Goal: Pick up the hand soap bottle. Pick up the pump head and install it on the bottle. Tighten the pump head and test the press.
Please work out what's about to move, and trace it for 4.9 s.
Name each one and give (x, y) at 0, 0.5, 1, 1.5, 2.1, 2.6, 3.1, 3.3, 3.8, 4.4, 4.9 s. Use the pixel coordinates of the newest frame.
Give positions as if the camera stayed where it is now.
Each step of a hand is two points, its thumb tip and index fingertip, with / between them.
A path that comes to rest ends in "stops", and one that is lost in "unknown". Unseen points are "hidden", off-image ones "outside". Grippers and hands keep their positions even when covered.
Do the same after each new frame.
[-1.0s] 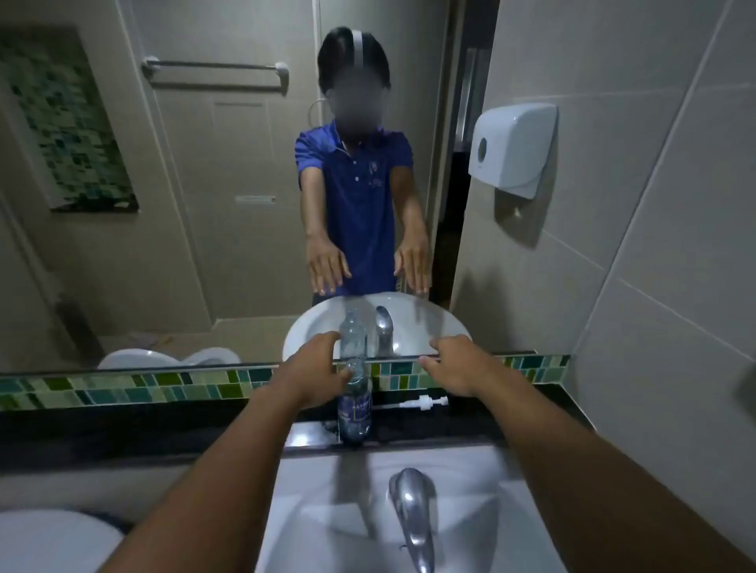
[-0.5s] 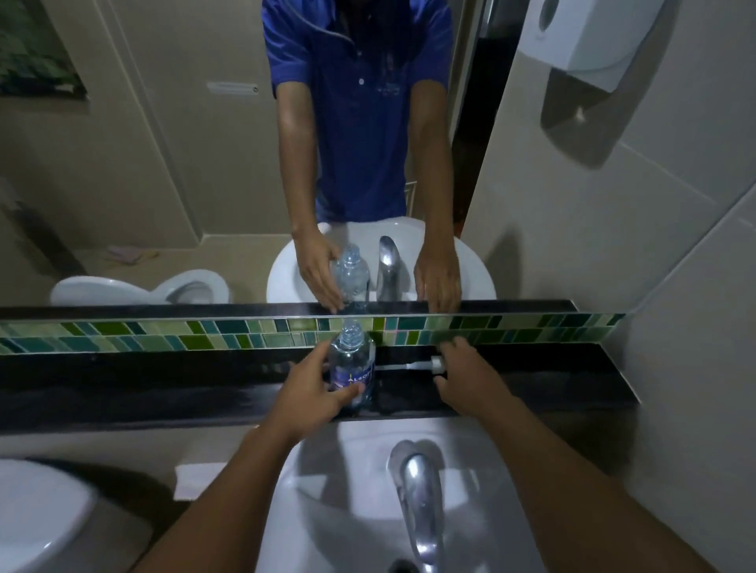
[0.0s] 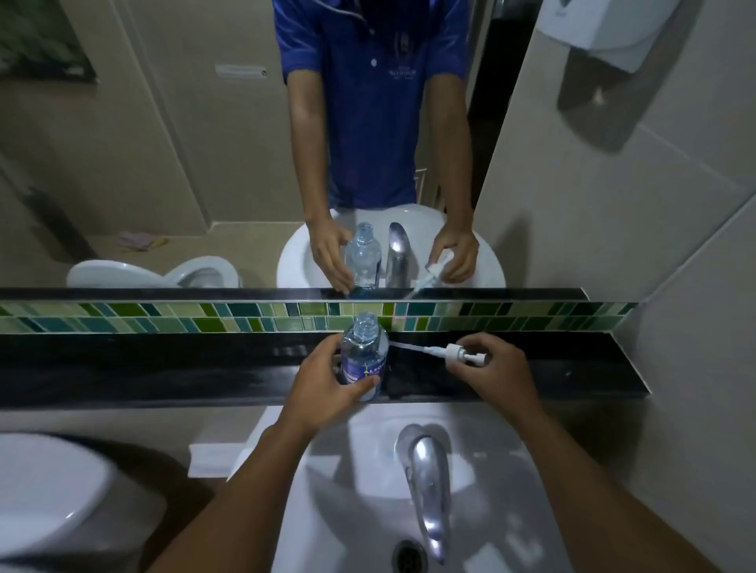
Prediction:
clear soap bottle with blue label: (363, 358) (358, 389) (346, 427) (407, 498) outside outside outside outside outside outside outside
white pump head with tube: (456, 353) (562, 337) (594, 415) (476, 448) (463, 532) (464, 549) (474, 564) (478, 540) (474, 536) (474, 518) (497, 553)
left hand: (375, 383)/(358, 342) (368, 425)/(344, 376) (357, 461)/(333, 409) (424, 529)/(404, 445) outside/(426, 521) outside/(429, 531) outside/(435, 539) outside/(438, 536) outside/(450, 571) outside/(447, 551) outside/(463, 569)
right hand: (450, 366)/(458, 354) (540, 336)/(549, 329) (557, 393)/(568, 389) (446, 454)/(436, 411) (453, 540)/(441, 469) (447, 550)/(446, 513) (452, 565)/(440, 510) (445, 558)/(449, 491) (452, 557)/(444, 491) (427, 528)/(417, 492) (417, 566)/(409, 569)

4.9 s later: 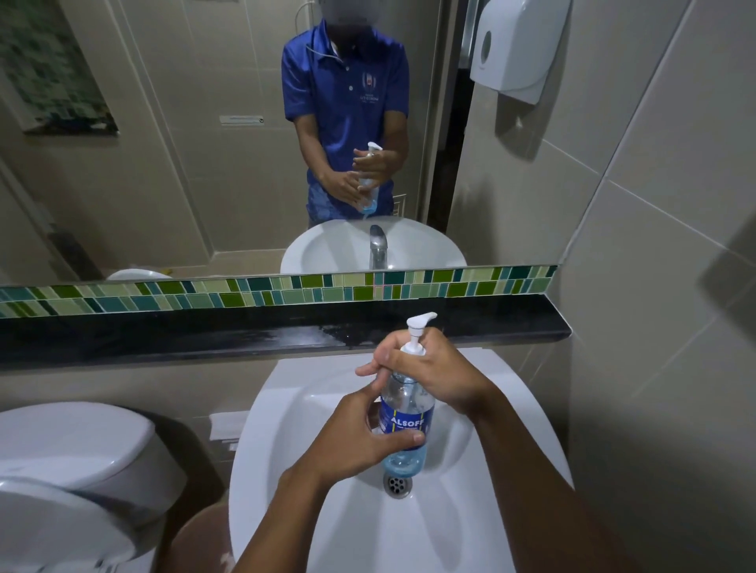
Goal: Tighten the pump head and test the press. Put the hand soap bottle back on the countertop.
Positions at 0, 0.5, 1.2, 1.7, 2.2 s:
clear soap bottle with blue label: (405, 423) (406, 438) (405, 426) (383, 360) (378, 306)
white pump head with tube: (416, 337) (416, 351) (415, 341) (391, 297) (380, 262)
left hand: (422, 434)/(410, 383) (417, 445)/(415, 403) (422, 429)/(408, 391) (402, 369)/(378, 330) (390, 317)/(373, 286)
right hand: (376, 353)/(374, 367) (376, 393)/(354, 372) (376, 345)/(381, 371) (390, 330)/(393, 307) (379, 284)/(387, 266)

